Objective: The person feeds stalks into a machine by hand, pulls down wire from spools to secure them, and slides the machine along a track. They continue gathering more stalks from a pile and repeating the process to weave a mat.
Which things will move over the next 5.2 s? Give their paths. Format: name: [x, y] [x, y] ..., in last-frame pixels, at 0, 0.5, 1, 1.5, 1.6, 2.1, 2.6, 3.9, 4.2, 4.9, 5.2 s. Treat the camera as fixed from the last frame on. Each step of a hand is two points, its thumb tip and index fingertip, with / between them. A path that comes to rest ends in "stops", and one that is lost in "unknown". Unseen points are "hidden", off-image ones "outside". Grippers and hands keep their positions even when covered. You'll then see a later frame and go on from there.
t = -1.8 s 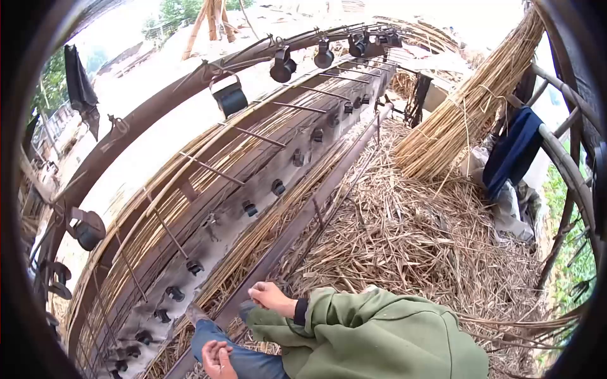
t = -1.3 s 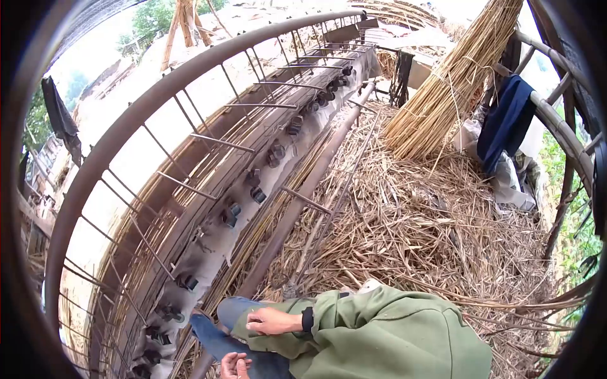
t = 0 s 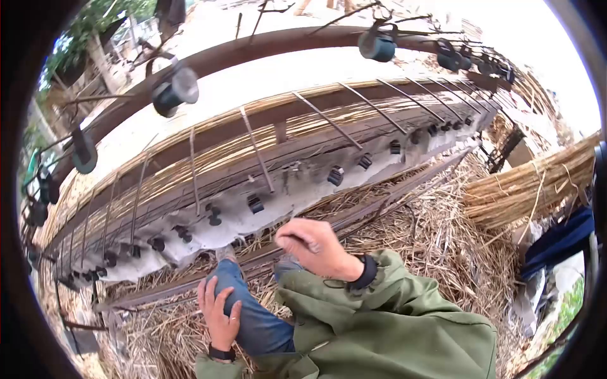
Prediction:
long reed stalk: hidden hidden hidden hidden hidden [114, 300] [197, 340] [230, 286] [234, 292] [228, 296] [226, 296]
short reed piece: hidden hidden hidden hidden hidden hidden [168, 306] [166, 274] [140, 286] [65, 264] [67, 250]
left hand: [236, 303]/[230, 293] outside unknown
right hand: [281, 241]/[282, 236] [231, 170]/[231, 163] [234, 170]/[233, 159] [252, 160]/[253, 155] [255, 160]/[257, 152] [178, 268]/[172, 211] [216, 331]/[212, 316] [237, 286]/[233, 281] [240, 287]/[238, 282] [231, 289]/[231, 293] [228, 289]/[229, 291]

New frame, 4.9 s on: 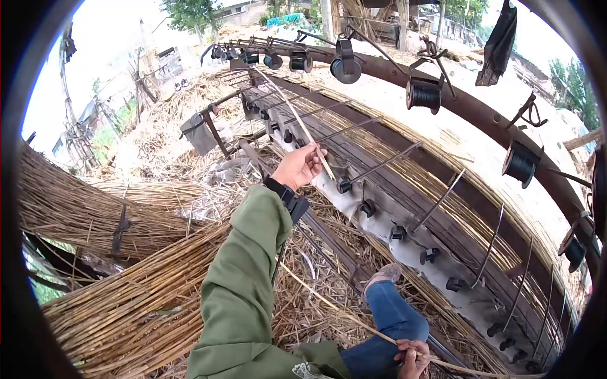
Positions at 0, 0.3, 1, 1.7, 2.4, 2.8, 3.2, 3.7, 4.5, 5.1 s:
long reed stalk: [403, 346] [403, 344] [407, 343] outside outside hidden hidden [339, 261] [390, 335] hidden
short reed piece: [299, 121] [316, 120] [311, 97] stops
left hand: [311, 142]/[317, 147] [341, 140]/[345, 144] [333, 126]/[330, 123] [389, 348]/[391, 341] [417, 334]/[421, 326] [454, 363]/[471, 351] [434, 365]/[451, 340] [336, 238]/[327, 210] [318, 251]/[327, 263] [405, 285]/[414, 292]
right hand: [413, 347]/[406, 347] [414, 347]/[408, 344] [413, 345]/[406, 344] outside/[468, 375] unknown

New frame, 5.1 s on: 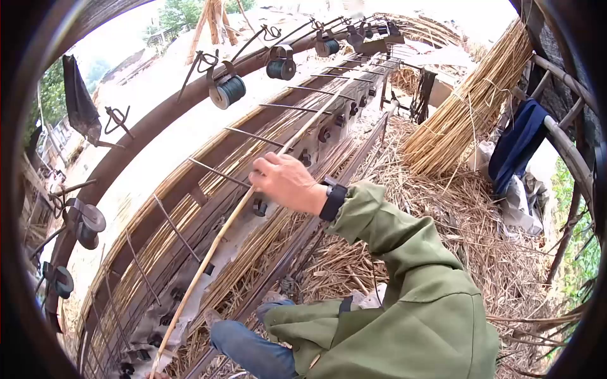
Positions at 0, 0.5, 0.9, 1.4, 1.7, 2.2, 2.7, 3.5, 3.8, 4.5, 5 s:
long reed stalk: [251, 191] [219, 217] [128, 316] [118, 249] [119, 248] [110, 263] [110, 266] [110, 260] stops
left hand: outside/[144, 377] outside [106, 377]/[105, 374] [119, 351]/[114, 339] [224, 366]/[222, 360] outside outside outside stops
right hand: [265, 186]/[258, 178] [233, 212]/[232, 205] [213, 186]/[211, 181] [191, 184]/[175, 171] [145, 239]/[129, 223] [138, 247]/[119, 234] [126, 243]/[124, 237] [128, 234]/[131, 230] [127, 231]/[129, 228] [130, 234]/[135, 231] [124, 228]/[126, 225]

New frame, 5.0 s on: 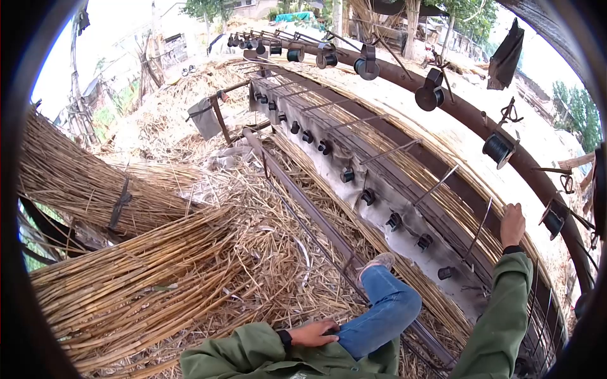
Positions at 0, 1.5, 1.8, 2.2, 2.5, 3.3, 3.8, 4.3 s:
long reed stalk: [465, 175] [552, 289] hidden hidden hidden hidden hidden hidden
left hand: [337, 339]/[338, 330] [394, 342]/[392, 337] [404, 349]/[403, 343] [404, 340]/[402, 337] [405, 322]/[404, 316] [333, 294]/[334, 293] [130, 288]/[126, 289] [98, 274]/[98, 279]
right hand: [508, 211]/[509, 212] [416, 365]/[422, 364] [423, 371]/[427, 370] [429, 364]/[430, 364] [428, 359]/[430, 360] [475, 314]/[485, 303] [489, 260]/[491, 255] [471, 281]/[474, 277]

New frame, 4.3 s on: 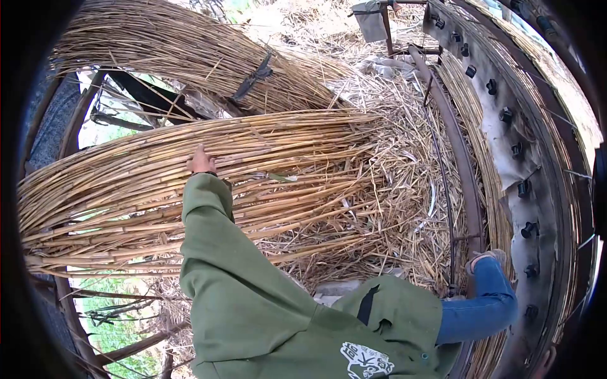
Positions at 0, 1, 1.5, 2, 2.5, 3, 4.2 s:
long reed stalk: [199, 157] [514, 98] [508, 353] [527, 320] [573, 304] hidden hidden
left hand: [201, 147]/[199, 152] [495, 158]/[488, 153] [494, 316]/[503, 313] [534, 251]/[544, 247] [573, 287]/[581, 284] unknown

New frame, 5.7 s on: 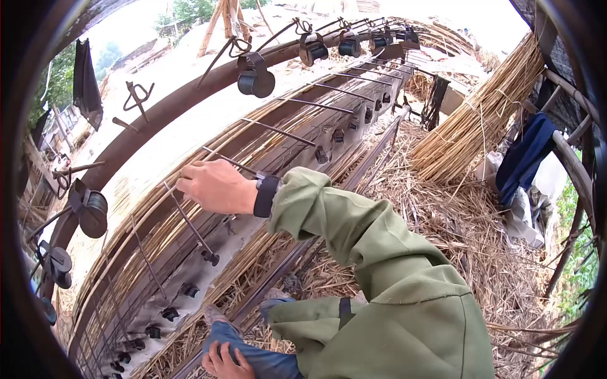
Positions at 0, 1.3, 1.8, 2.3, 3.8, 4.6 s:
long reed stalk: hidden hidden hidden hidden outside [228, 357]
left hand: [235, 351]/[226, 346] [228, 333]/[217, 328] [234, 343]/[225, 340] outside outside outside
right hand: [195, 196]/[192, 190] [277, 331]/[274, 323] [281, 341]/[278, 332] outside unknown

